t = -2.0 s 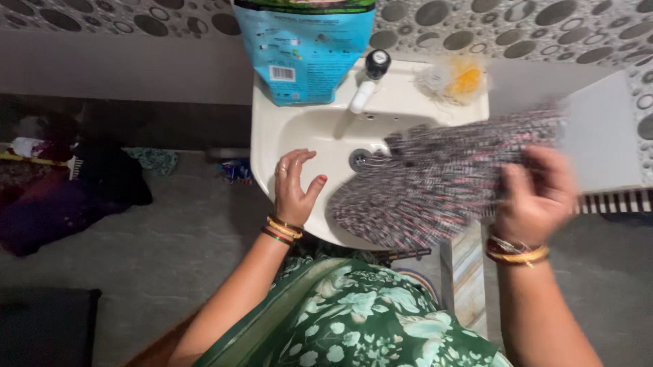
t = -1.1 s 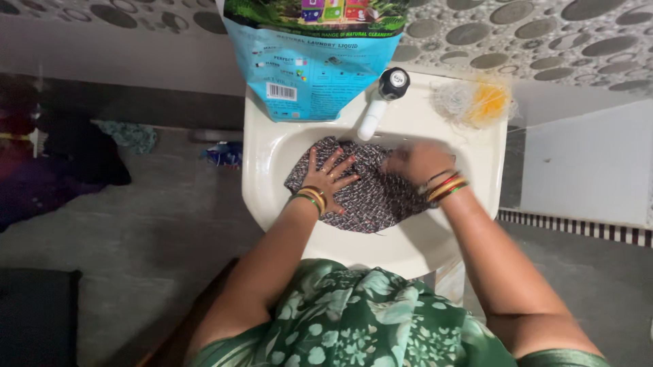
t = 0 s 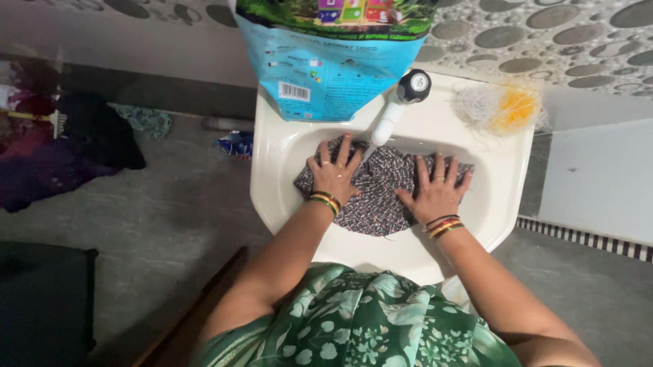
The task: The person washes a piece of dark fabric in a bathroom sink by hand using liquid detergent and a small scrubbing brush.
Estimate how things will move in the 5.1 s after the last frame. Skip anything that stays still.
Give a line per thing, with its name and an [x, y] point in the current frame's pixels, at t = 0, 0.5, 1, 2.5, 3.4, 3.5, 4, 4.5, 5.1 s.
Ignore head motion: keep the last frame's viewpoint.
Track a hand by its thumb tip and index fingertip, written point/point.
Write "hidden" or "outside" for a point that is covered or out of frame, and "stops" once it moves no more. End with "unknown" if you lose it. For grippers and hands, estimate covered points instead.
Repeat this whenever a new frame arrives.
dark patterned fabric: [385, 191] [377, 199] [373, 196] [375, 200] [387, 204] [390, 202] [384, 203] [356, 200] [348, 201]
left hand: [356, 194]/[359, 153] [369, 188]/[383, 160] [364, 209]/[384, 176] [367, 193]/[385, 170] [388, 189]/[385, 153] [381, 199]/[387, 160] [363, 184]/[377, 160] [337, 181]/[338, 155] [336, 184]/[331, 171]
right hand: [395, 190]/[419, 156] [387, 188]/[412, 163] [381, 182]/[386, 156] [383, 180]/[388, 154] [391, 185]/[409, 167] [385, 195]/[410, 167] [379, 187]/[406, 167] [359, 175]/[368, 153] [363, 189]/[380, 159]

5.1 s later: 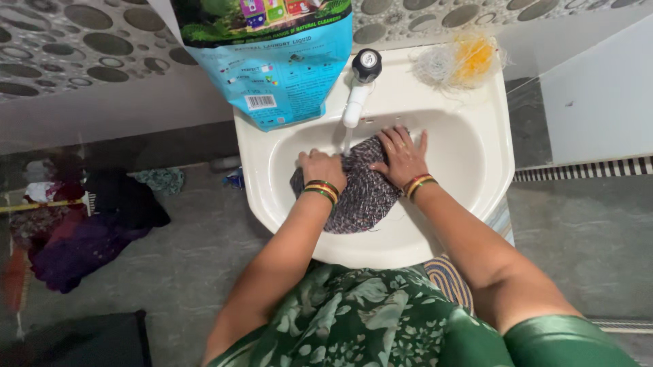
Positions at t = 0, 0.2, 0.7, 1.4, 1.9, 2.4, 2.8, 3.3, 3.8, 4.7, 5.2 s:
dark patterned fabric: [357, 186] [355, 183] [359, 191] [344, 194] [346, 188] [349, 187] [348, 190] [355, 182] [355, 177] [367, 161] [385, 158]
left hand: [341, 173]/[334, 162] [350, 181]/[347, 153] [369, 177]/[363, 139] [332, 157]/[331, 156] [330, 162]/[333, 150] [333, 162]/[333, 154] [341, 164]/[356, 156] [343, 195]/[331, 142] [347, 192]/[349, 138] [362, 175]/[382, 166] [370, 177]/[392, 170]
right hand: [368, 170]/[375, 137] [360, 172]/[380, 135] [366, 163]/[372, 138] [347, 138]/[342, 135] [373, 116]/[377, 130] [427, 193]/[425, 197] [378, 164]/[384, 132] [387, 190]/[396, 165] [352, 198]/[362, 159] [407, 167]/[394, 151] [422, 160]/[407, 148]

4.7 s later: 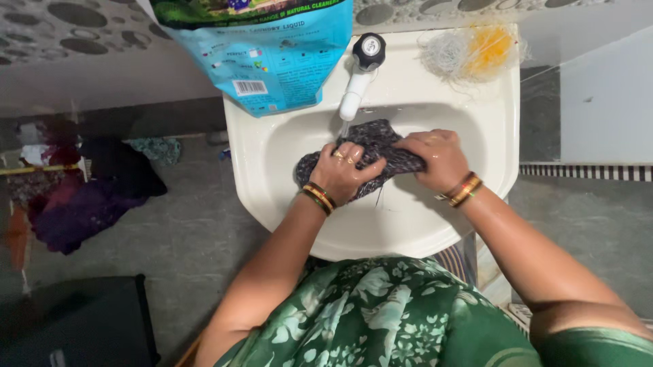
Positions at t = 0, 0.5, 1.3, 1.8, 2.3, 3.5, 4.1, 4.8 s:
dark patterned fabric: [367, 153] [396, 160] [368, 189] [373, 153] [370, 149] [352, 172] [353, 166] [335, 179]
left hand: [362, 167]/[383, 160] [370, 173]/[393, 168] [360, 178]/[346, 138] [360, 183]/[349, 147] [368, 178]/[366, 135] [351, 168]/[357, 140] [350, 154]/[351, 130] [310, 15]/outside
right hand: [410, 163]/[397, 145] [427, 157]/[412, 145] [357, 156]/[365, 125] [373, 179]/[377, 149] [370, 169]/[376, 140] [384, 120]/[382, 114] [356, 59]/[376, 31] [378, 163]/[378, 148]

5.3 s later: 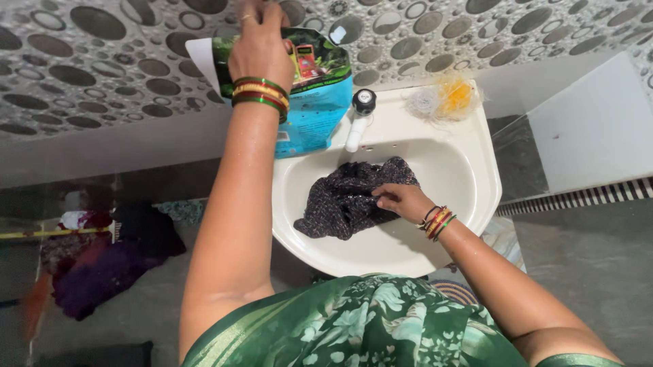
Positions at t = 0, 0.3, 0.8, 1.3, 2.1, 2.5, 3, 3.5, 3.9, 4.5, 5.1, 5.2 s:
dark patterned fabric: [355, 198] [357, 207] [357, 207] [357, 207] [358, 211] [357, 212] [359, 211] [357, 204] [352, 209] [358, 214] [342, 208] [342, 208]
blue and green detergent pouch: [294, 90] [327, 79] [429, 136] [512, 129] [483, 142] [477, 172] [471, 182] [503, 194] [495, 189] [439, 144] [283, 148] [272, 114]
left hand: [284, 42]/[282, 25] [334, 51]/[327, 39] [445, 93]/[444, 86] [321, 119]/[320, 97] [328, 207]/[323, 193] [352, 229]/[340, 191] [357, 228]/[348, 194] [380, 226]/[390, 199] [378, 243]/[384, 211] [344, 209]/[342, 185] [248, 162]/[233, 137] [239, 147]/[222, 134]
right hand: [380, 204]/[377, 195] [394, 173]/[376, 183] [438, 154]/[392, 154] [493, 168]/[478, 148] [506, 189]/[513, 162] [512, 211]/[544, 176] [509, 216]/[578, 177] [540, 235]/[618, 206] [536, 236]/[585, 210] [461, 194]/[432, 178] [341, 144]/[318, 161] [346, 138]/[328, 149]

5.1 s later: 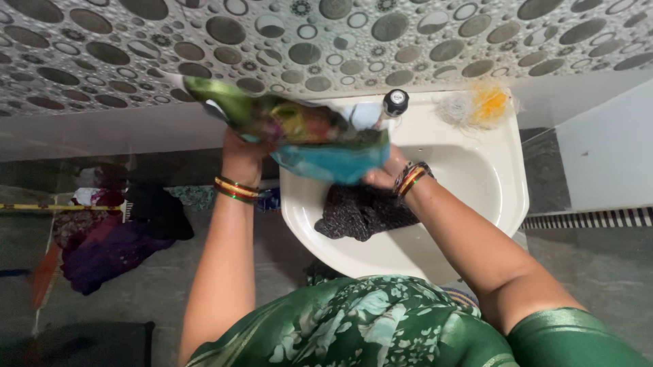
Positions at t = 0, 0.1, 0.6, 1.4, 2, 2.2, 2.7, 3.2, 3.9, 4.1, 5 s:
dark patterned fabric: [367, 209] [367, 209] [367, 209] [367, 209] [374, 182] [374, 194] [378, 199] [379, 187] [395, 192] [390, 197] [386, 211]
blue and green detergent pouch: [311, 131] [303, 95] [309, 76] [313, 95] stops
white and yellow mesh scrubber: [475, 106] [475, 106] [475, 106] [475, 106] [475, 106] [475, 106] [475, 106] [475, 106] [475, 106] [475, 106] [429, 218]
left hand: [275, 141]/[263, 113] [268, 125]/[251, 109] [283, 98]/[256, 84] [370, 152]/[369, 142] [370, 222]/[354, 172] [365, 222]/[354, 183] [372, 203]/[355, 193] [399, 232]/[391, 201] [374, 220]/[363, 181] [387, 240]/[387, 195] [357, 193]/[354, 188]
right hand: [369, 133]/[342, 149] [375, 128]/[354, 138] [400, 109]/[381, 92] [383, 125]/[390, 98] [396, 168]/[395, 153] [384, 205]/[368, 184] [386, 190]/[387, 184] [399, 216]/[390, 188] [434, 177]/[436, 170] [464, 150]/[479, 126] [429, 226]/[430, 205]

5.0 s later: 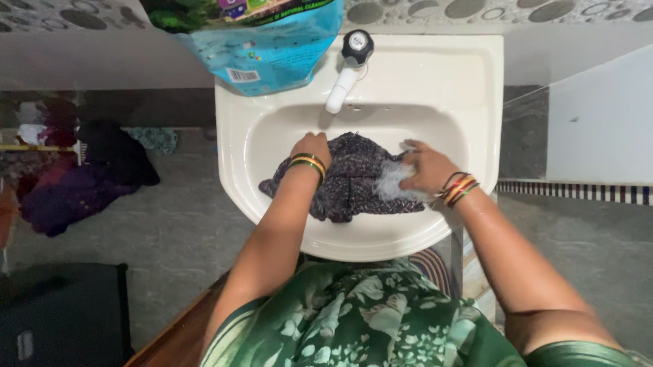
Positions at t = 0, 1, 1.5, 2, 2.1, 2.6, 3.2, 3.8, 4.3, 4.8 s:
dark patterned fabric: [349, 178] [349, 164] [337, 162] [347, 185] [344, 183] [332, 184] [342, 162] [342, 166] [336, 171] [339, 173]
white and yellow mesh scrubber: [402, 181] [425, 150] [404, 189] [428, 179] [414, 175] [388, 147] [310, 174] [320, 139] [323, 142] [332, 162]
left hand: [327, 150]/[325, 143] [300, 138]/[281, 118] [353, 210]/[359, 200] [346, 202]/[340, 186] [332, 208]/[325, 176] [328, 242]/[314, 211] [319, 232]/[305, 226] [315, 231]/[303, 232] [300, 226]/[294, 217] [284, 218]/[280, 213]
right hand: [402, 189]/[406, 165] [427, 140]/[438, 145] [400, 180]/[411, 168] [429, 166]/[443, 144] [411, 174]/[423, 148] [389, 154]/[391, 141] [316, 187]/[308, 176] [318, 162]/[319, 154] [327, 157]/[332, 139] [336, 181]/[333, 170]

